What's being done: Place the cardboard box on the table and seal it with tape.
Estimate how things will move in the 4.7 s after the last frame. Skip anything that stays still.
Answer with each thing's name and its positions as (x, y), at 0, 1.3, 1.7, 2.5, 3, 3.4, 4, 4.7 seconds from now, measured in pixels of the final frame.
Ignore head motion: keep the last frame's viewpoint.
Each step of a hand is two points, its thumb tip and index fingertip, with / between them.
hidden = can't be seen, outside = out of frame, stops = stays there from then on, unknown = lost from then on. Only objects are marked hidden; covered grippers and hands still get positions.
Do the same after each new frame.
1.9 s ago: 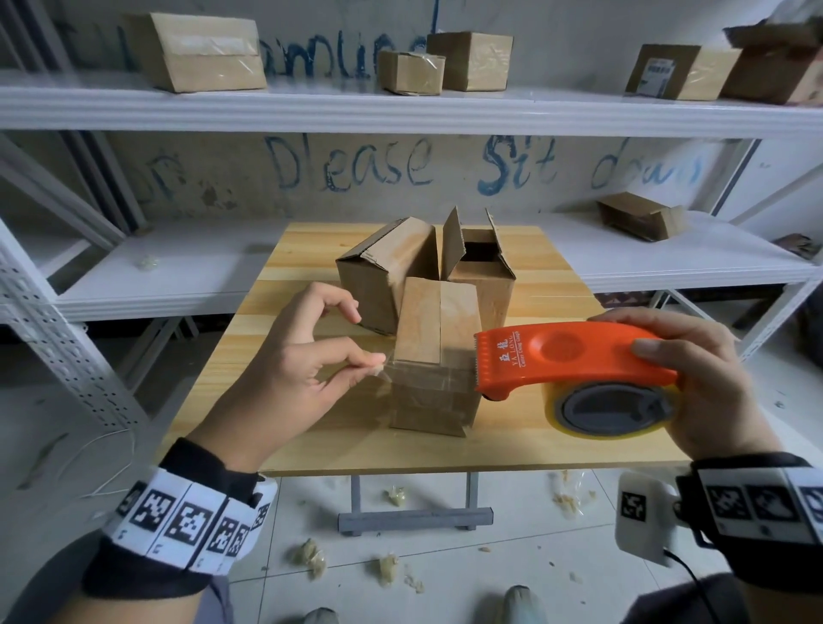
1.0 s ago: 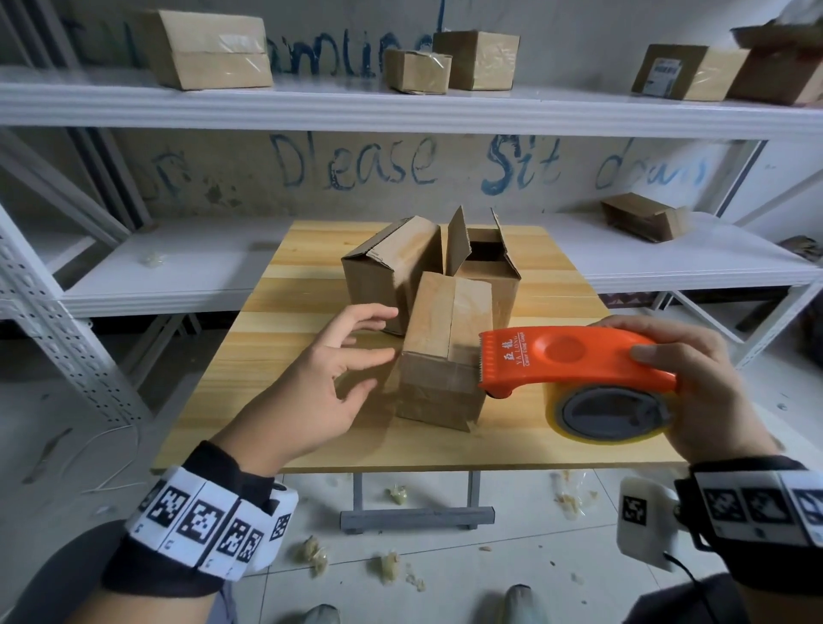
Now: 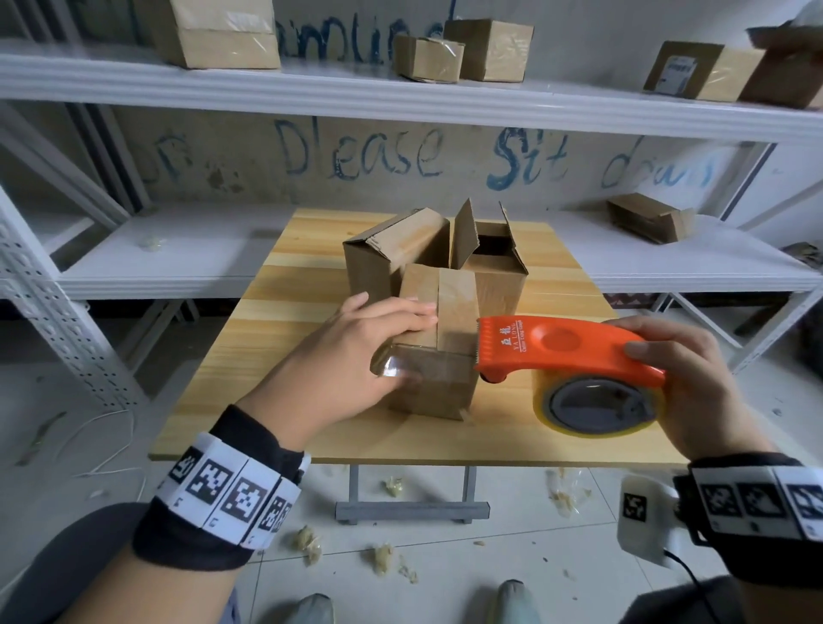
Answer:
orange tape dispenser with tape roll: (576, 368) (629, 384) (575, 386) (551, 358) (550, 370) (545, 364) (553, 364) (557, 353)
left hand: (416, 373)/(437, 313) (418, 378)/(431, 326) (420, 373)/(434, 319) (411, 369)/(431, 313) (406, 366)/(429, 315) (398, 367)/(426, 315) (406, 366)/(429, 305) (429, 341)/(429, 315)
right hand: (631, 353)/(598, 340) (666, 359)/(639, 367) (581, 356)/(590, 376) (541, 317)/(536, 328) (540, 320)/(542, 347) (530, 325)/(530, 345) (544, 325)/(548, 347) (547, 349)/(571, 338)

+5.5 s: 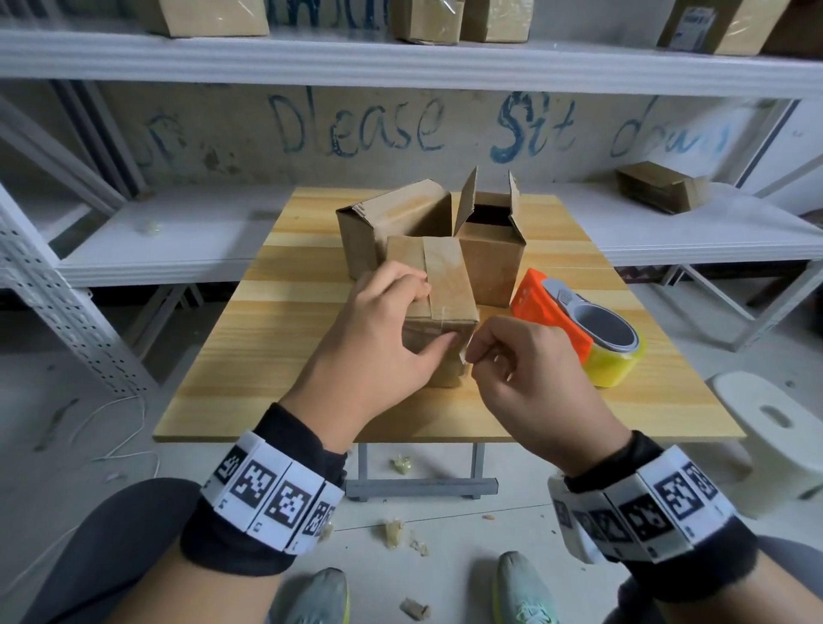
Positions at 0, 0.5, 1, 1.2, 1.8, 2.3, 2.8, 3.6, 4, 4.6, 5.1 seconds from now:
left hand: (451, 342)/(427, 303) (410, 336)/(433, 288) (401, 326)/(430, 280) (400, 328)/(429, 281) (432, 335)/(427, 289) (379, 340)/(433, 284) (397, 337)/(430, 283) (429, 341)/(433, 286) (423, 365)/(433, 288) (417, 333)/(431, 286) (430, 349)/(429, 292)
right hand: (491, 363)/(470, 367) (494, 351)/(474, 364) (484, 350)/(489, 368) (486, 359)/(482, 372) (472, 377)/(447, 367) (485, 368)/(469, 389) (481, 380)/(463, 392) (480, 382)/(468, 398) (484, 383)/(477, 401) (488, 385)/(482, 406) (480, 390)/(480, 410)

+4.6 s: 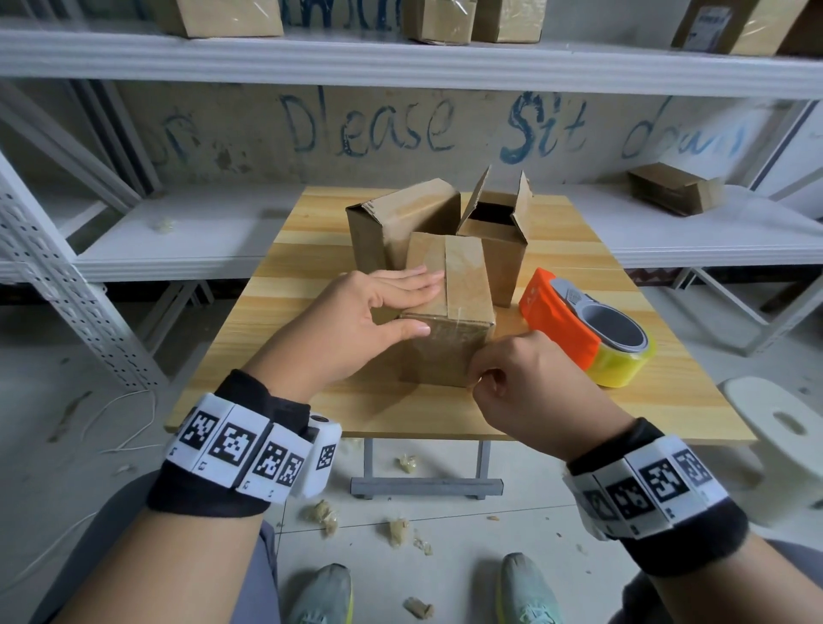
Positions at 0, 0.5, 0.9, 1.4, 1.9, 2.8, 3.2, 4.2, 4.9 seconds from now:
left hand: (426, 329)/(440, 283) (438, 345)/(438, 289) (432, 338)/(442, 294) (429, 347)/(444, 289) (415, 334)/(446, 295) stops
right hand: (495, 383)/(489, 404) (488, 387)/(487, 407) (481, 370)/(460, 380) (489, 331)/(480, 312) (480, 336)/(475, 318) (474, 346)/(476, 321) (478, 368)/(476, 319) (483, 361)/(479, 309) (502, 335)/(478, 311)

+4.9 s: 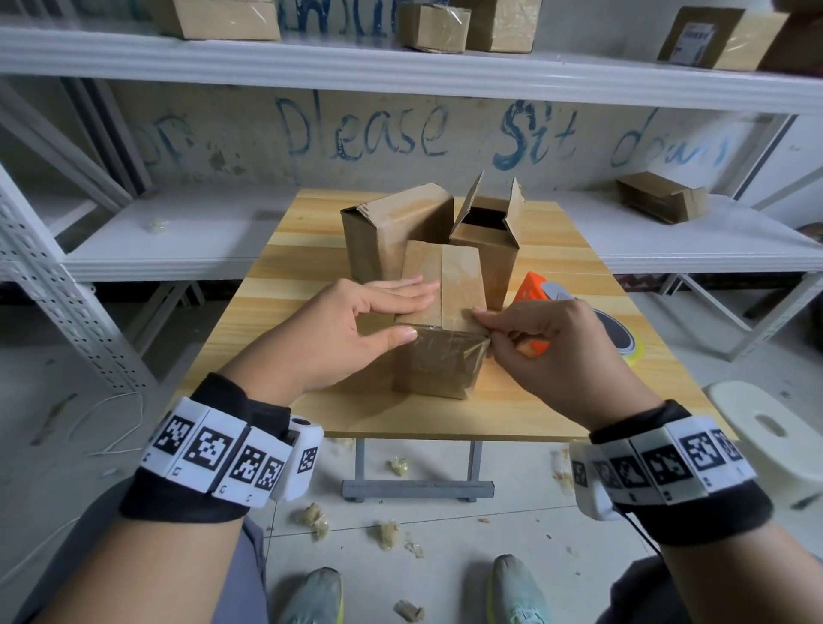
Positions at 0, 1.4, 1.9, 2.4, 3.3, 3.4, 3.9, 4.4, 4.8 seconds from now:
closed brown cardboard box with taped seam: (444, 319) (442, 319) (447, 324) (426, 341) (421, 333) (419, 333) stops
orange tape dispenser with tape roll: (575, 328) (575, 328) (575, 328) (575, 328) (575, 328) (575, 328) (594, 330) (582, 299) (542, 301)
left hand: (412, 334)/(435, 295) (412, 338)/(437, 295) (439, 358)/(443, 286) (362, 338)/(414, 296) (383, 280)/(398, 271) (389, 278)/(394, 273) (426, 375)/(414, 253) (449, 358)/(436, 263) (417, 240)/(448, 280)
right hand: (494, 336)/(471, 313) (463, 346)/(471, 321) (443, 382)/(416, 333) (460, 367)/(436, 323) (492, 321)/(488, 322) (546, 299)/(547, 278) (583, 327)/(603, 346) (628, 275)/(622, 305) (607, 285)/(550, 310)

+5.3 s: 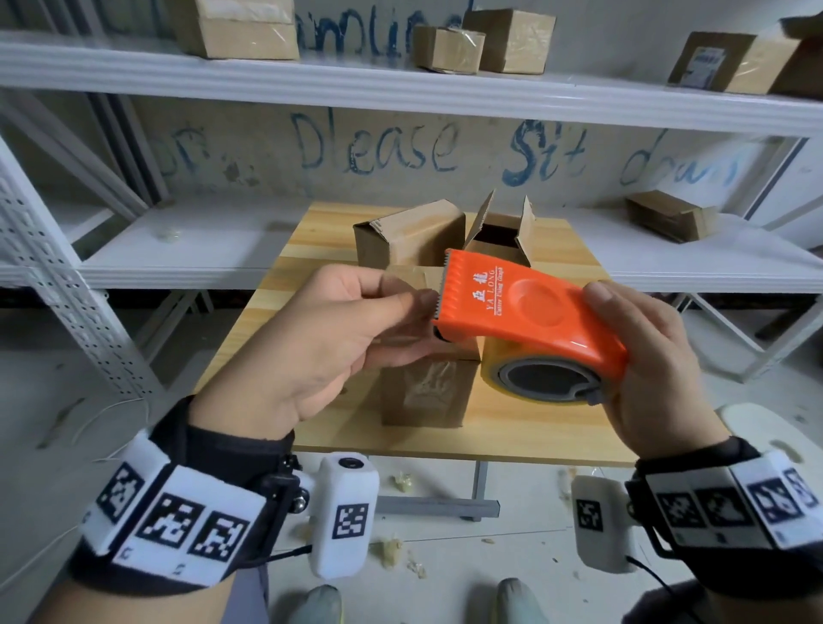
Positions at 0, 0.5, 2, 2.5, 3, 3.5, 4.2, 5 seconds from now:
orange tape dispenser with tape roll: (532, 325) (533, 324) (593, 358) (597, 359) (575, 375) (578, 375) (570, 377) (566, 382)
left hand: (428, 300)/(429, 308) (413, 292)/(352, 248) (345, 333)/(341, 332) (347, 335)/(339, 300) (370, 352)/(376, 350) (357, 345)/(341, 324) (351, 360)/(362, 343) (414, 371)/(427, 315)
right hand: (590, 288)/(563, 324) (600, 279)/(570, 322) (623, 309)/(610, 348) (626, 307)/(611, 343) (587, 330)/(590, 349) (596, 325)/(582, 351) (591, 331)/(583, 364) (600, 357)/(569, 370)

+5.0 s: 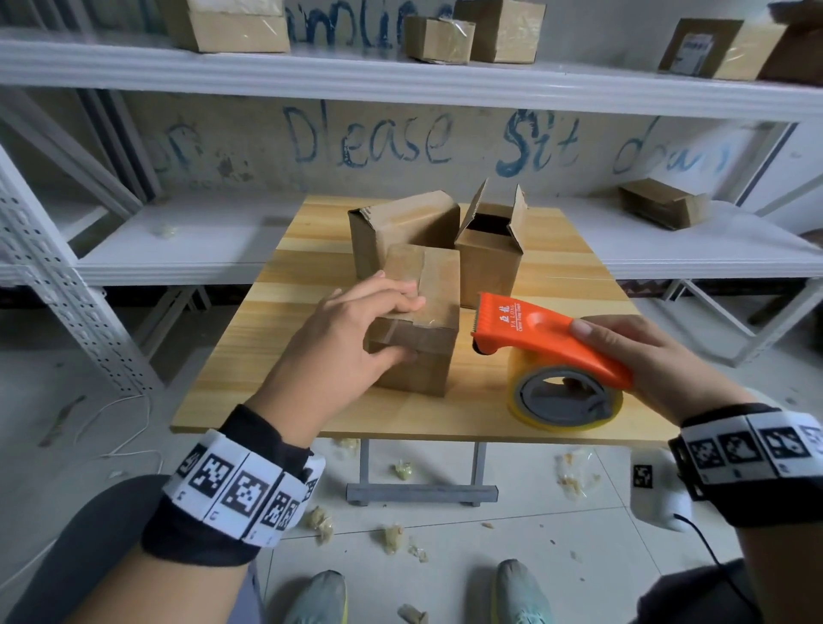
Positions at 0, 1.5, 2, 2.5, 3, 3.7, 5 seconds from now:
orange tape dispenser with tape roll: (556, 359) (537, 354) (529, 352) (522, 346) (516, 361) (541, 360) (581, 342)
left hand: (411, 356)/(422, 301) (406, 347)/(415, 305) (404, 348)/(415, 308) (401, 346)/(411, 311) (395, 342)/(408, 309) (398, 343)/(412, 300) (452, 334)/(424, 311)
right hand: (587, 334)/(560, 351) (510, 311)/(531, 327) (498, 299)/(532, 328) (488, 303)/(522, 334) (489, 305)/(531, 341) (517, 311)/(549, 346) (482, 350)/(469, 360)

